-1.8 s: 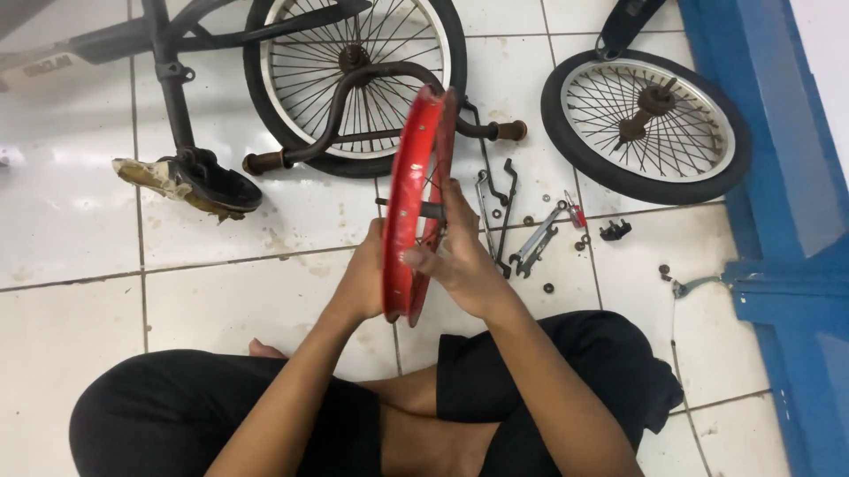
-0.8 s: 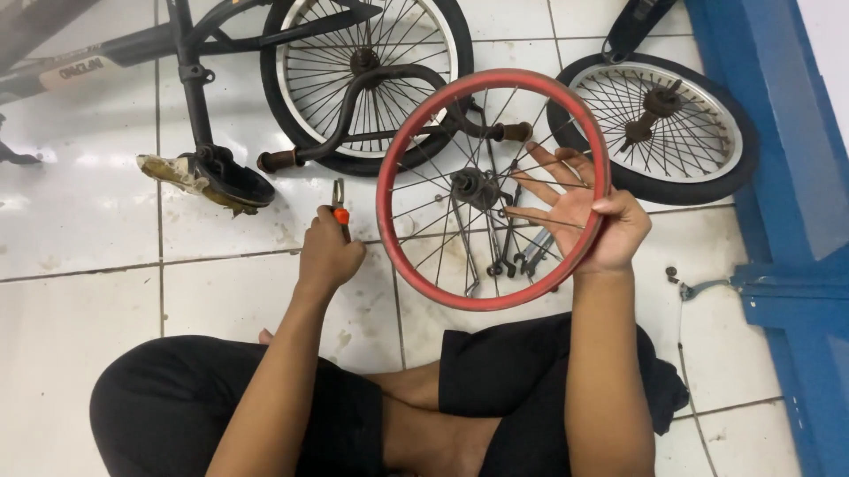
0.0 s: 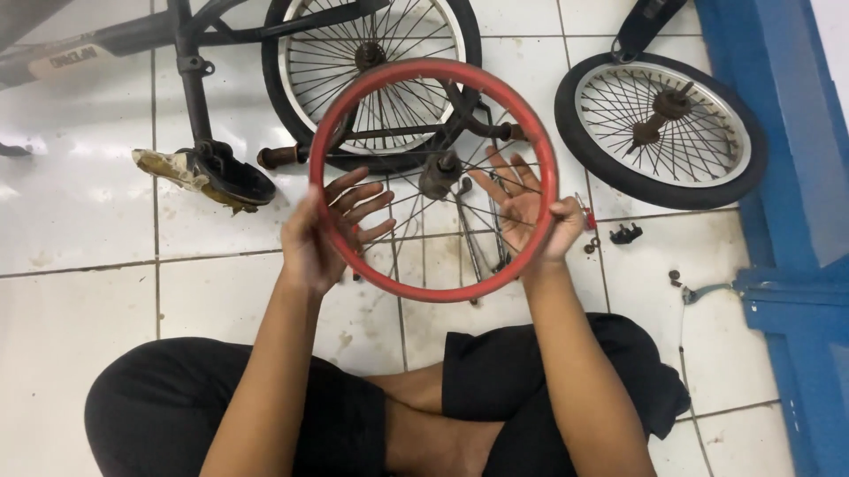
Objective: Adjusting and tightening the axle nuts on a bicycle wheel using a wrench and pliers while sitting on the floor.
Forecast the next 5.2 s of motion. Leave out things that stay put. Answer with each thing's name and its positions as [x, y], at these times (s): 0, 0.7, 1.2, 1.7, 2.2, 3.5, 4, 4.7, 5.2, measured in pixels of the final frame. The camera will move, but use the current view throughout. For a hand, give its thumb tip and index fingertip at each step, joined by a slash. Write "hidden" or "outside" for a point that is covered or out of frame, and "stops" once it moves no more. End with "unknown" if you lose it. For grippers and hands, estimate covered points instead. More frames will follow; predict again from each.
red bicycle wheel rim with hub: [435, 179] [377, 193] [376, 198] [387, 196] [392, 196] [439, 192] [467, 191] [484, 184] [487, 187]
orange-handled pliers: [344, 227] [343, 242] [343, 242] [343, 242] hidden [350, 220] [352, 214] [403, 232] [406, 239]
long silver offset ring wrench: [468, 240] [468, 240] [463, 237] [398, 243] [400, 233] [428, 270] [462, 265] [494, 252] hidden
left hand: [311, 187]/[363, 170] [329, 256]/[347, 206] [329, 252]/[340, 214] [352, 249]/[352, 219] [361, 248]/[356, 224] [381, 248]/[345, 235] [367, 217]/[360, 234] [423, 251]/[415, 260] [430, 262]/[424, 272]
right hand: [557, 206]/[515, 154] [469, 216]/[473, 206] [481, 205]/[484, 203] [437, 207]/[447, 210] [431, 208]/[438, 203] [480, 186]/[479, 199] [501, 188]/[499, 197] [509, 192]/[510, 189] [516, 188]/[517, 187]

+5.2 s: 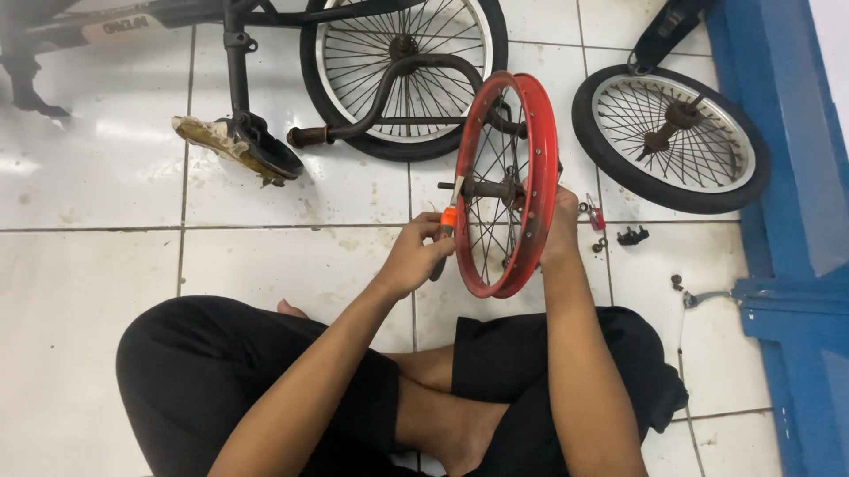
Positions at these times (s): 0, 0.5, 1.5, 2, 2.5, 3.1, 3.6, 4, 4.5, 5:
orange-handled pliers: [448, 219] [414, 216] [383, 218] [383, 218] [383, 218] [383, 218] [383, 218] [383, 218] [383, 218] [406, 222]
left hand: [455, 250]/[447, 260] [402, 240]/[402, 249] [460, 184]/[461, 169] [457, 188]/[454, 179] [421, 188]/[406, 171] [456, 199]/[447, 165] [471, 200]/[464, 180] [478, 202]/[471, 183] [461, 201]/[458, 184] [410, 252]/[388, 226]
right hand: [533, 189]/[534, 189] [535, 187]/[535, 187] [537, 180]/[537, 184] [535, 177]/[534, 184] [538, 176]/[537, 185] [538, 170]/[536, 182] [531, 172]/[529, 187] [535, 173]/[526, 186] [539, 175]/[538, 190] [525, 172]/[527, 190]

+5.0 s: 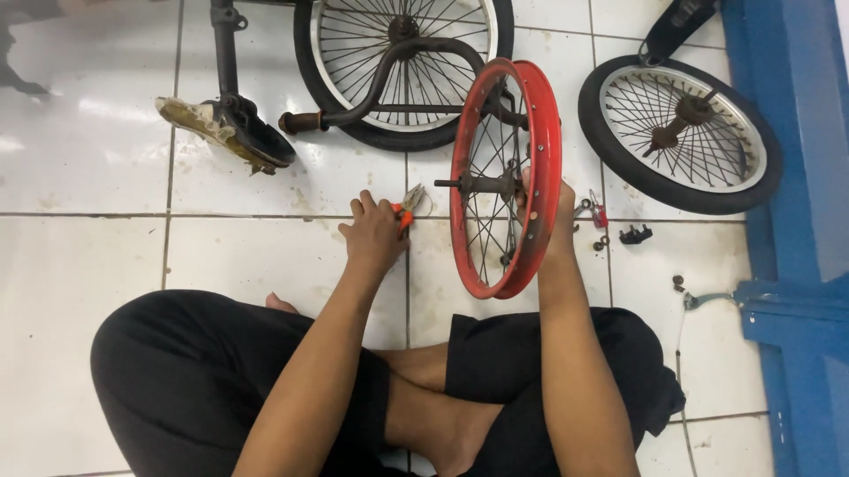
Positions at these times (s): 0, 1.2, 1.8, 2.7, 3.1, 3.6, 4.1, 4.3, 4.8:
red bicycle wheel rim with hub: [503, 182] [497, 184] [498, 183] [485, 180] [481, 178] [445, 174] [431, 184] [428, 176] [411, 157]
orange-handled pliers: [401, 216] [461, 222] [466, 221] [448, 204] [441, 201] [433, 204] [426, 206] [424, 199] [422, 186]
long silver offset ring wrench: hidden hidden hidden [524, 208] [520, 207] [505, 201] [493, 196] [493, 197] [525, 184]
left hand: [405, 246]/[383, 218] [448, 235]/[435, 247] [463, 244]/[454, 252] [437, 252]/[439, 222] [427, 252]/[422, 194] [428, 236]/[435, 197] [403, 253]/[422, 212] [401, 249]/[424, 206] [402, 241]/[424, 192]
right hand: [526, 166]/[528, 184] [521, 172]/[523, 182] [518, 179]/[521, 183] [517, 172]/[520, 188] [513, 173]/[515, 189] [486, 174]/[492, 187] [467, 181]/[472, 194] [465, 180]/[470, 193] [515, 164]/[498, 188]

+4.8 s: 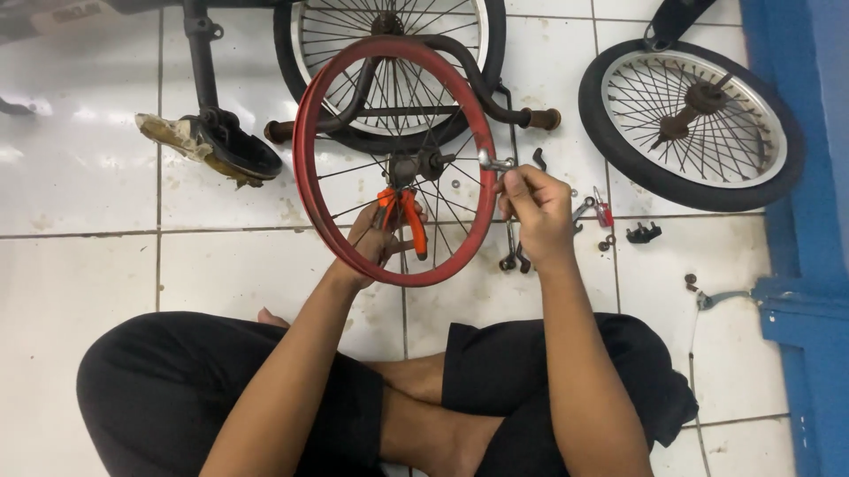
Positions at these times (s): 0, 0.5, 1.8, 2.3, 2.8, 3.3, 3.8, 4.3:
long silver offset ring wrench: [520, 188] [514, 201] [481, 211] [505, 204] [491, 206] [469, 228] [497, 210] [500, 211]
right hand: [508, 168]/[492, 193] [473, 181]/[475, 195] [460, 180]/[457, 215] [468, 182]/[479, 210] [460, 179]/[469, 211] [455, 183]/[451, 221] [470, 181]/[478, 220] [462, 190]/[483, 221]

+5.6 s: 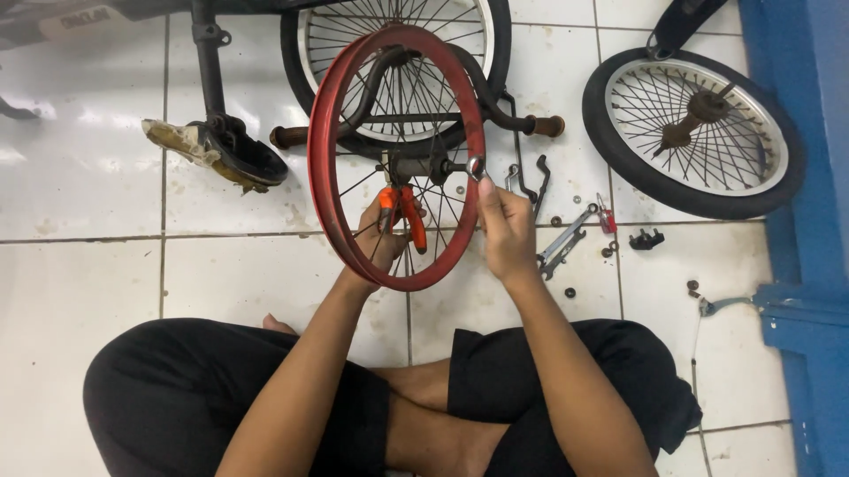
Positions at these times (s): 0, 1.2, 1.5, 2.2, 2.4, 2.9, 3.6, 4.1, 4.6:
red bicycle wheel rim with hub: [401, 162] [405, 162] [411, 161] [412, 166] [417, 169] [406, 159] [418, 165] [413, 166] [421, 173]
long silver offset ring wrench: [501, 220] [493, 227] [470, 251] [513, 217] [516, 217] [479, 242] [489, 249] [512, 222] [510, 225]
right hand: [485, 177]/[483, 230] [469, 189]/[480, 241] [478, 184]/[473, 233] [483, 186]/[505, 234] [474, 191]/[499, 237] [475, 179]/[478, 228] [494, 177]/[490, 227] [487, 188]/[507, 235] [480, 190]/[505, 237]

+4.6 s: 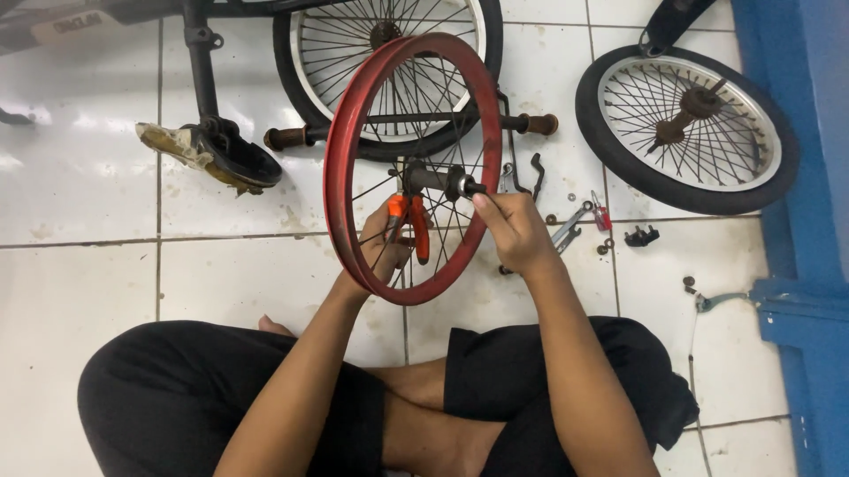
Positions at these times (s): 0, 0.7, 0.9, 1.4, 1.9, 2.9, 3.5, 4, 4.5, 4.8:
red bicycle wheel rim with hub: [417, 172] [411, 165] [402, 160] [415, 169] [410, 165] [407, 165] [415, 167] [421, 172] [415, 166] [425, 175]
long silver offset ring wrench: [507, 224] [473, 255] [502, 235] [505, 226] [488, 238] [513, 225] [506, 229] [514, 227] [495, 231] [519, 228]
right hand: [476, 189]/[501, 236] [495, 184]/[479, 232] [497, 179]/[496, 233] [476, 192]/[495, 239] [476, 188]/[484, 242] [490, 189]/[504, 241] [478, 192]/[497, 242] [488, 197]/[507, 247] [482, 196]/[481, 243] [500, 189]/[519, 244]

